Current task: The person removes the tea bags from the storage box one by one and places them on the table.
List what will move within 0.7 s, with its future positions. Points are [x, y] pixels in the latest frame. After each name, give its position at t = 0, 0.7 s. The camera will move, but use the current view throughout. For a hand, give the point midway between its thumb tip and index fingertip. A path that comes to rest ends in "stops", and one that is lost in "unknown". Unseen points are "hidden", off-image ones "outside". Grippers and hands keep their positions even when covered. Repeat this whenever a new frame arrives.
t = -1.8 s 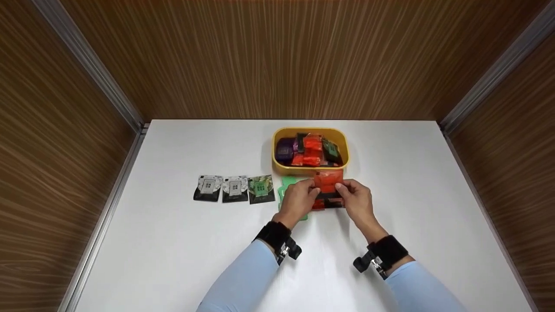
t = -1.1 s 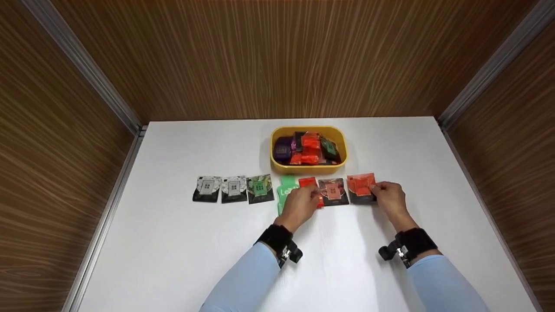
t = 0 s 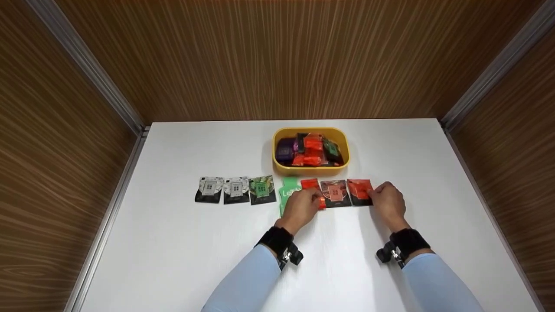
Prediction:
left hand: [324, 196] [310, 167]
right hand: [377, 191] [351, 165]

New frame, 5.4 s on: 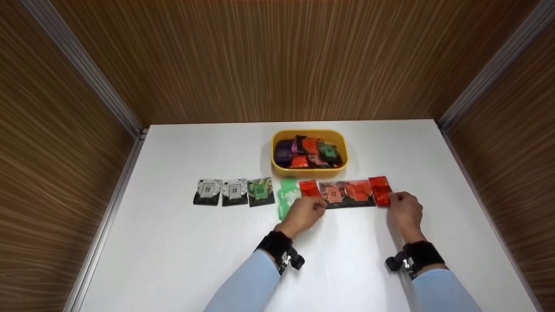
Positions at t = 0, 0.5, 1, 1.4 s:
left hand: [329, 206] [324, 204] [298, 174] [293, 166]
right hand: [396, 193] [399, 190] [373, 169] [341, 158]

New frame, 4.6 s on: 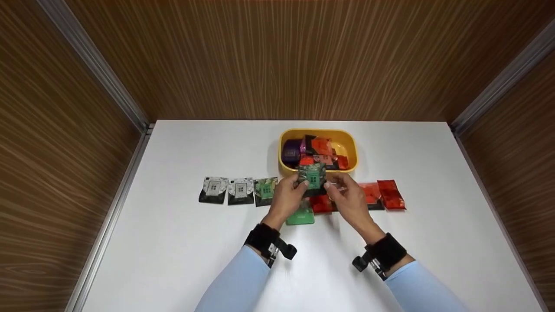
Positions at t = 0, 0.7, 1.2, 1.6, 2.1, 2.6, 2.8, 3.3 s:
dark green square tea bag: [312, 179] [361, 194] [422, 198] [412, 200] stops
left hand: [313, 181] [323, 210] [321, 214] [318, 215] [318, 215] [310, 192] [305, 173] [312, 163]
right hand: [330, 179] [376, 190] [439, 190] [428, 194] [429, 195] [404, 173] [373, 161] [336, 153]

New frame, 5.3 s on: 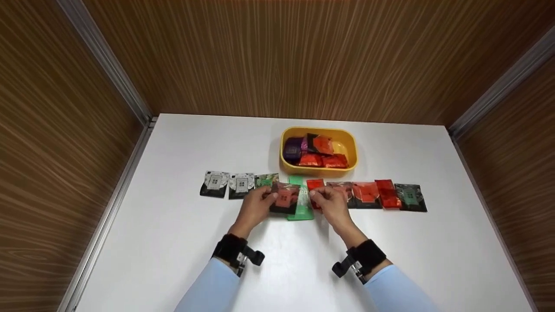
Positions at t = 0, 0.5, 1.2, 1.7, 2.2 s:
pinkish-red and black square tea bag: [284, 198] [221, 216] [210, 211] stops
left hand: [281, 193] [217, 211] [204, 206] [205, 195] [272, 164]
right hand: [316, 191] [320, 200] [326, 202] [336, 184] [340, 150]

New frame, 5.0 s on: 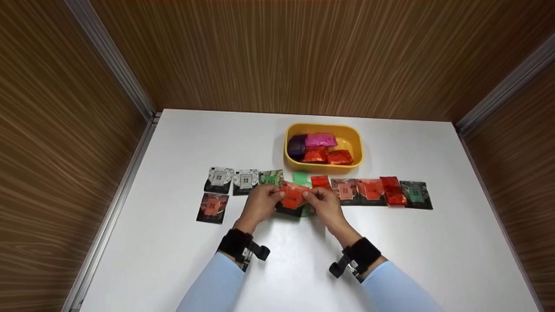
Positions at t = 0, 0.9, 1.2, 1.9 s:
orange and black square tea bag: [292, 199] [243, 209] [245, 209] [236, 203]
left hand: [287, 194] [233, 205] [234, 204] [280, 177]
right hand: [310, 193] [324, 194] [326, 193] [339, 149]

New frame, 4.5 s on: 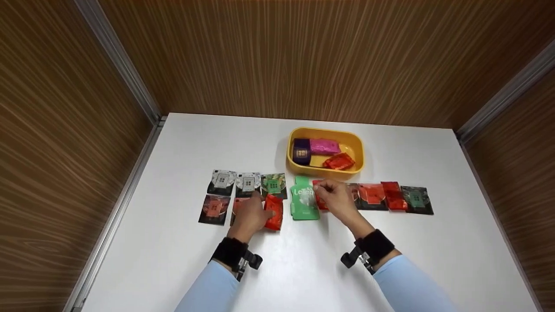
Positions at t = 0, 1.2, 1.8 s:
left hand: [273, 202] [272, 204] [302, 178]
right hand: [319, 186] [334, 181] [331, 154]

